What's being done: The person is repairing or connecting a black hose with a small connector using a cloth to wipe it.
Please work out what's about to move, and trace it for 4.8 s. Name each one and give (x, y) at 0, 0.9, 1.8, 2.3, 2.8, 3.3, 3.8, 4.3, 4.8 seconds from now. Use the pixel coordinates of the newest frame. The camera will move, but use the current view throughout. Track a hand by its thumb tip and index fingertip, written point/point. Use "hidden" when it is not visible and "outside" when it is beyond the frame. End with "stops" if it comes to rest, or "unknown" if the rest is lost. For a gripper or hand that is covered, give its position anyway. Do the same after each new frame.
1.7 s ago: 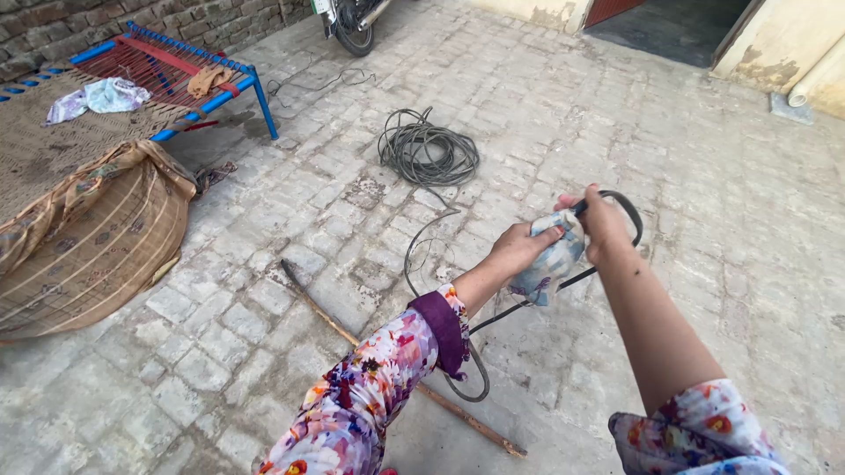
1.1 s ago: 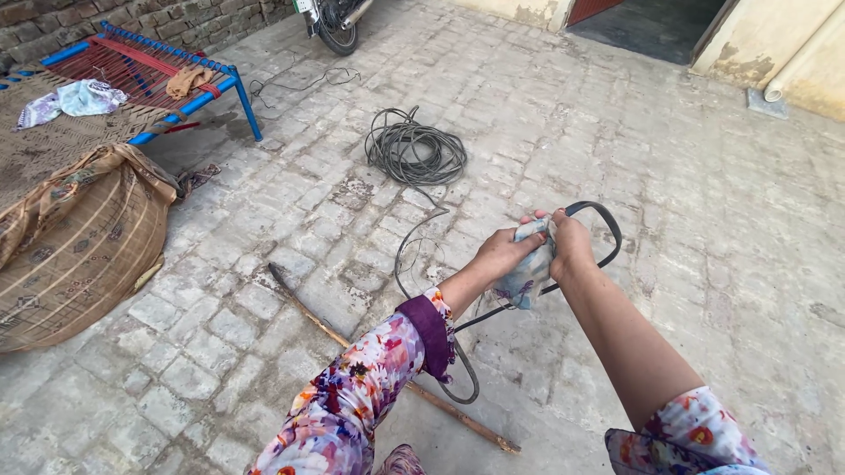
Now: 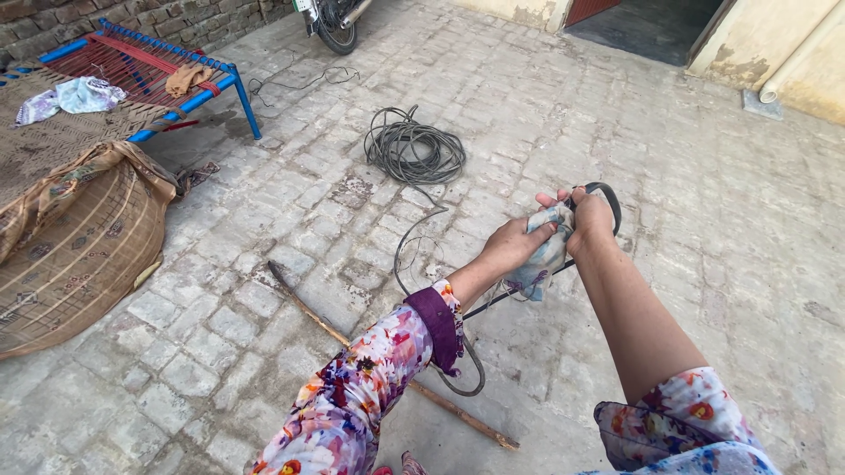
long black hose: (598, 187) (581, 197) (595, 191) (599, 178) (604, 178) (609, 180) (610, 184) (605, 190) (595, 185)
left hand: (554, 228)/(553, 230) (555, 235)/(550, 240) (550, 230)/(552, 238) (554, 220)/(556, 228) (562, 221)/(561, 230) (564, 226)/(562, 235) (563, 235)/(561, 243) (556, 242)/(555, 248) (553, 229)/(550, 240)
right hand: (575, 193)/(575, 189) (590, 187)/(584, 185) (572, 196)/(537, 206) (577, 183)/(557, 194) (586, 180)/(579, 182) (594, 180)/(587, 183) (599, 184)/(593, 183) (596, 188)/(586, 190) (575, 196)/(535, 209)

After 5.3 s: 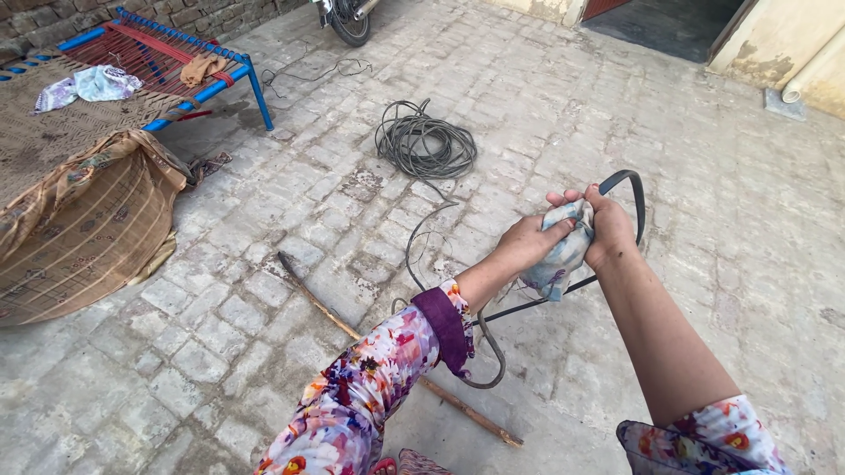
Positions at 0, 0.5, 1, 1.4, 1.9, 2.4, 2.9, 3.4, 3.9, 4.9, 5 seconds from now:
long black hose: (615, 178) (625, 176) (622, 178) (623, 180) (626, 181) (628, 189) (613, 201) (623, 184) (630, 174) stops
left hand: (571, 223)/(570, 229) (579, 223)/(572, 231) (576, 227)/(573, 235) (577, 229)/(573, 237) (576, 234)/(570, 243) (569, 237)/(564, 245) (565, 233)/(557, 241) (573, 223)/(567, 225) (581, 220)/(576, 221) stops
right hand: (594, 185)/(576, 194) (606, 184)/(596, 187) (606, 185)/(598, 188) (610, 186)/(600, 187) (614, 185)/(604, 187) (611, 189)/(582, 195) (582, 212)/(550, 214) (599, 194)/(566, 198) (609, 185)/(578, 187) (613, 177)/(601, 179) (613, 176)/(598, 178)

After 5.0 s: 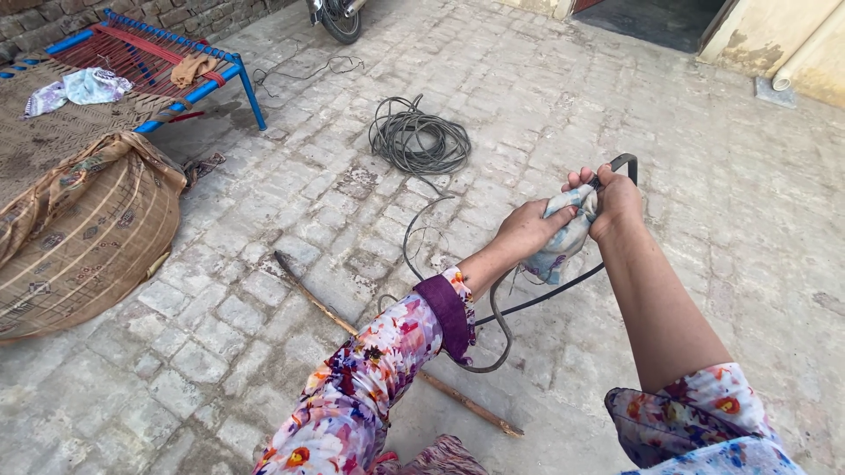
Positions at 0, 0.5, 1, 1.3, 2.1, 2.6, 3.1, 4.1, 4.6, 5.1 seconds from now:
long black hose: (623, 160) (623, 163) (615, 165) (596, 146) (527, 122) (547, 146) (568, 156) (493, 162) (498, 153) (510, 155)
blue-grey wiping cloth: (562, 236) (562, 240) (544, 237) (535, 214) (518, 197) (526, 224) (528, 227) (525, 253) stops
left hand: (574, 212)/(570, 216) (574, 219)/(568, 226) (552, 210)/(551, 215) (541, 185)/(546, 190) (516, 170)/(522, 174) (526, 217)/(518, 189) (519, 199)/(520, 199) (513, 204)/(507, 213) (517, 170)/(523, 180) (527, 179)/(532, 187)
right hand: (608, 168)/(593, 170) (610, 172)/(600, 171) (607, 165)/(566, 176) (571, 187)/(536, 185) (540, 203)/(519, 198) (530, 183)/(512, 188) (542, 188)/(523, 193) (515, 215)/(507, 223) (513, 208)/(500, 218) (514, 207)/(508, 218)

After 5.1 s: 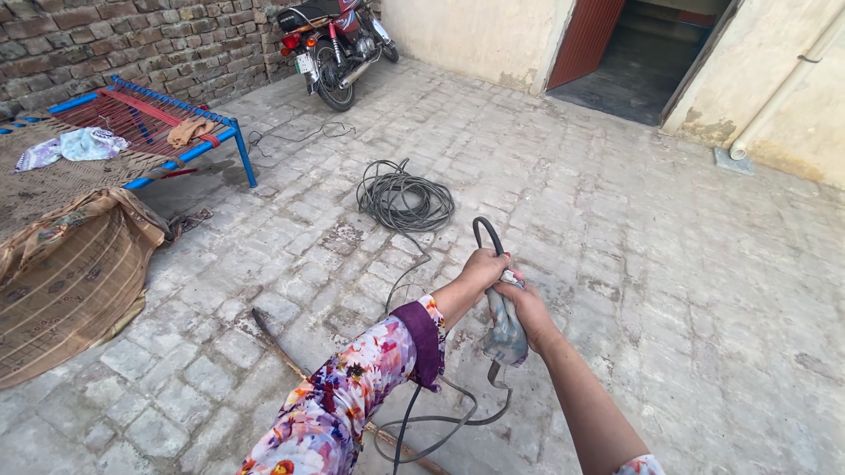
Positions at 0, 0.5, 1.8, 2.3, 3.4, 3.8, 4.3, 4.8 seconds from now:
long black hose: (491, 232) (507, 229) (506, 232) (504, 230) (512, 237) (518, 232) (519, 224) (521, 224)
left hand: (509, 254)/(514, 261) (513, 245)/(519, 252) (511, 240)/(516, 243) (509, 238)/(514, 242) (524, 254)/(530, 268) (526, 245)/(529, 254) (527, 233)/(531, 239) (528, 233)/(531, 238)
right hand: (496, 283)/(490, 294) (505, 270)/(491, 288) (506, 273)/(491, 288) (505, 273)/(490, 291) (514, 284)/(503, 296) (518, 278)/(504, 290) (518, 270)/(506, 283) (521, 271)/(508, 284)

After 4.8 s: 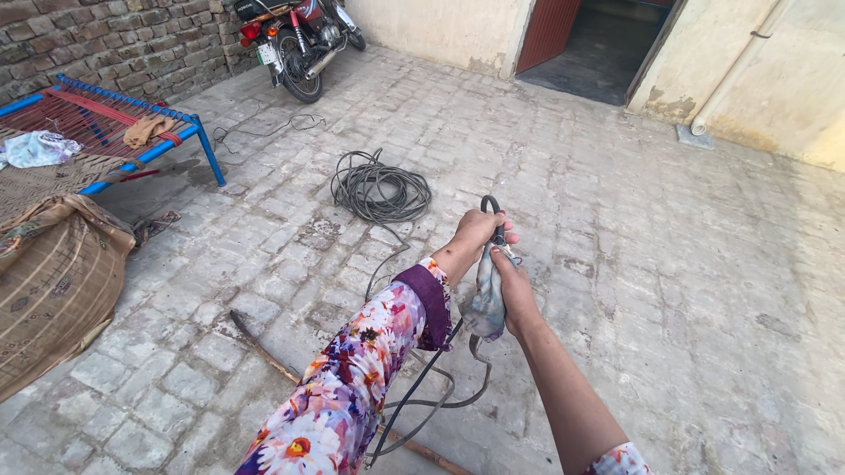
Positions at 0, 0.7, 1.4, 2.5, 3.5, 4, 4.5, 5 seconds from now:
long black hose: (494, 205) (493, 205) (529, 218) (578, 254) (574, 245) (575, 236) (555, 252) (552, 254)
blue-grey wiping cloth: (485, 298) (482, 301) (494, 293) (505, 284) (507, 296) (512, 300) (514, 306) (512, 307)
left hand: (502, 213)/(506, 217) (501, 213)/(506, 216) (512, 235)/(515, 263) (522, 265)/(512, 250) (535, 267)/(532, 272) (536, 271)/(531, 283) (537, 279)/(528, 295) (534, 282)/(529, 296)
right hand: (496, 250)/(484, 265) (494, 253)/(482, 267) (516, 250)/(504, 259) (557, 253)/(538, 257) (563, 237)/(549, 244) (562, 230)/(557, 235) stops

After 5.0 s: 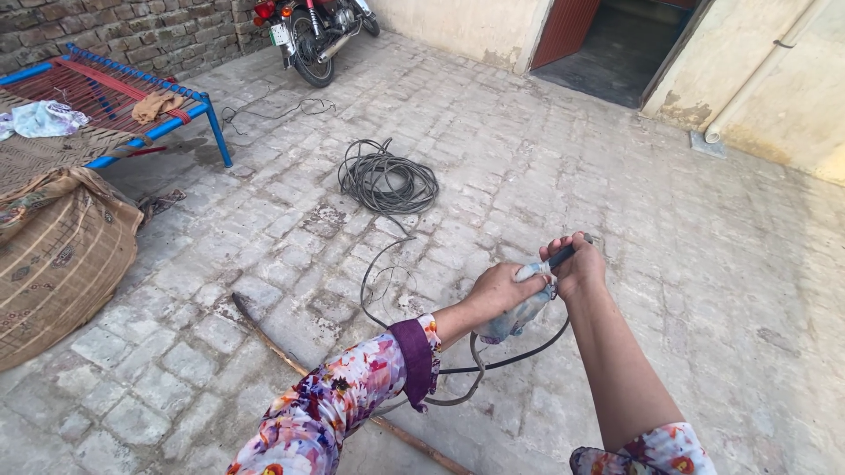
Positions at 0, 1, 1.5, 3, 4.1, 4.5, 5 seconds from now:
long black hose: (565, 253) (569, 228) (571, 233) (577, 233) (566, 228) (576, 229) (581, 223)
left hand: (547, 281)/(540, 294) (537, 260)/(530, 270) (535, 263)/(531, 271) (537, 275)/(531, 288) (530, 265)/(525, 269) (542, 265)/(537, 274) (552, 266)/(543, 273)
right hand: (580, 234)/(574, 237) (554, 238)/(527, 244) (550, 239)/(535, 243) (569, 231)/(547, 236) (551, 236)/(518, 243) (564, 232)/(536, 237) (574, 225)/(547, 229)

